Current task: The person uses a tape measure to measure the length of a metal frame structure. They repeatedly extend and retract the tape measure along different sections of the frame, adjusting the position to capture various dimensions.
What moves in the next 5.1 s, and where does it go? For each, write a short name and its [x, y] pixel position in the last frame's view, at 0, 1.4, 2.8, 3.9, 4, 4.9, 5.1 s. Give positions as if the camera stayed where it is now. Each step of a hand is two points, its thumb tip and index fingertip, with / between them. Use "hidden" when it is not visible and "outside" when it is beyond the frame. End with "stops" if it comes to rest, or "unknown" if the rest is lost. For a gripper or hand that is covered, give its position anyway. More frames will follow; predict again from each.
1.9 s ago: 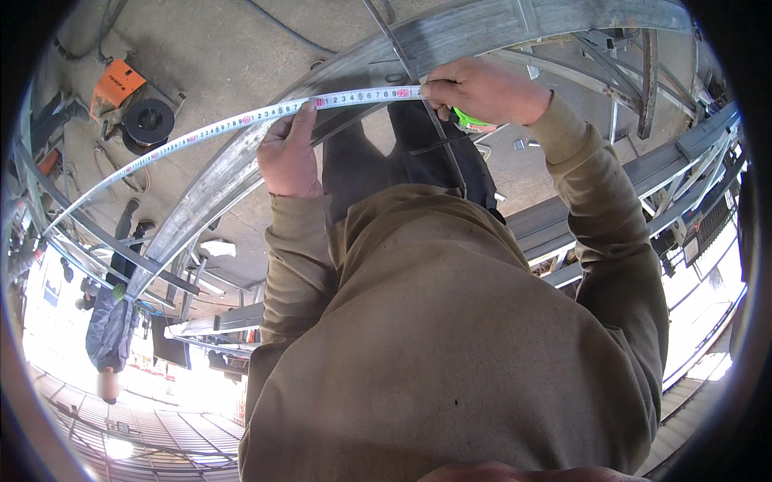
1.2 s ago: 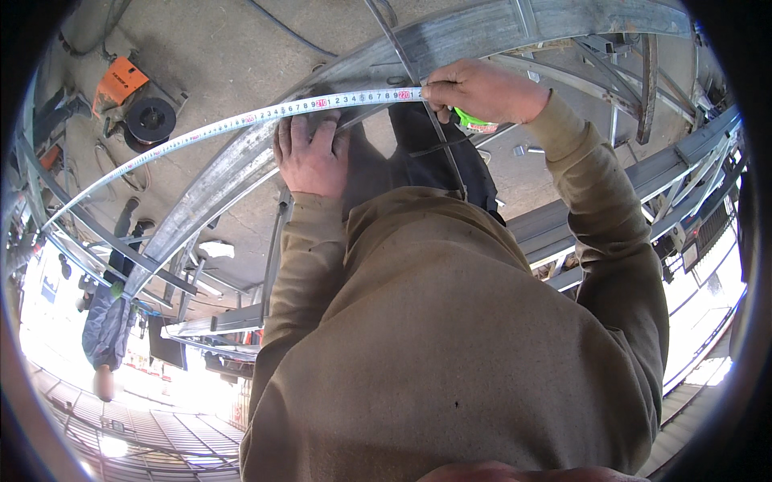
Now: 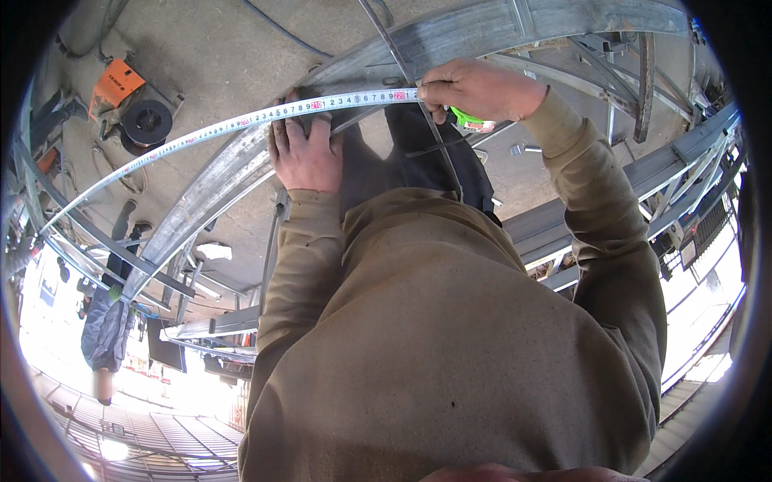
left hand: [335, 128]/[326, 110] [346, 135]/[326, 126] [475, 168]/[474, 146] [456, 155]/[475, 138] [440, 153]/[471, 133] [473, 182]/[477, 117] [456, 203]/[477, 116]

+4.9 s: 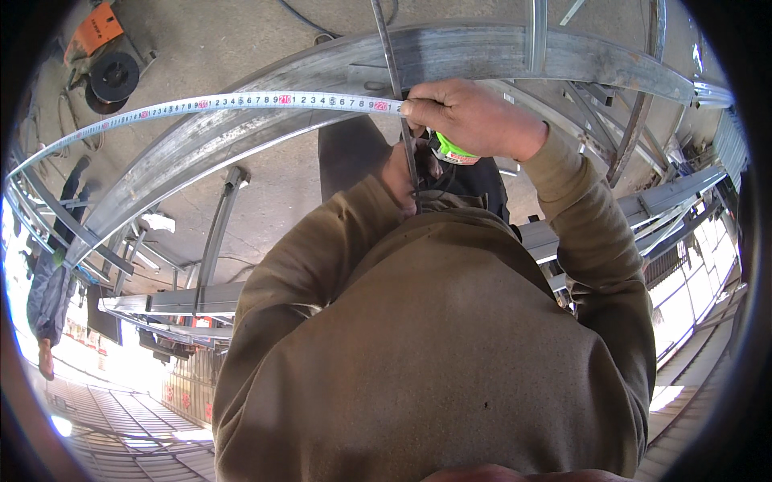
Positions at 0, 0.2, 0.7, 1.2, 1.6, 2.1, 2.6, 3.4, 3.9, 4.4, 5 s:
left hand: [437, 208]/[455, 138] [416, 226]/[454, 137] [438, 204]/[453, 136] [438, 151]/[438, 155] [440, 199]/[443, 159] [442, 195]/[446, 158] [432, 211]/[444, 158] [445, 185]/[445, 151] [447, 171]/[446, 149] [445, 164]/[443, 158] [440, 159]/[437, 158]

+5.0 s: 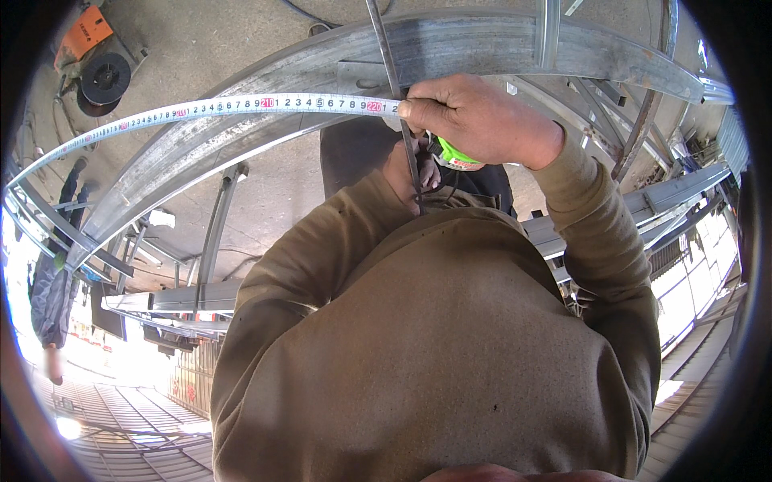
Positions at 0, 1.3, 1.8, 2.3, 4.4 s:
green tape measure: [458, 154] [459, 149] [458, 141] [458, 140] [520, 222]
left hand: [440, 157]/[437, 155] [417, 133]/[436, 146] [426, 132]/[440, 143] [425, 121]/[438, 137] [432, 113]/[436, 111]
right hand: [402, 107]/[424, 121] [405, 107]/[426, 120] [404, 101]/[424, 116] [406, 100]/[425, 115] [485, 195]/[469, 159]

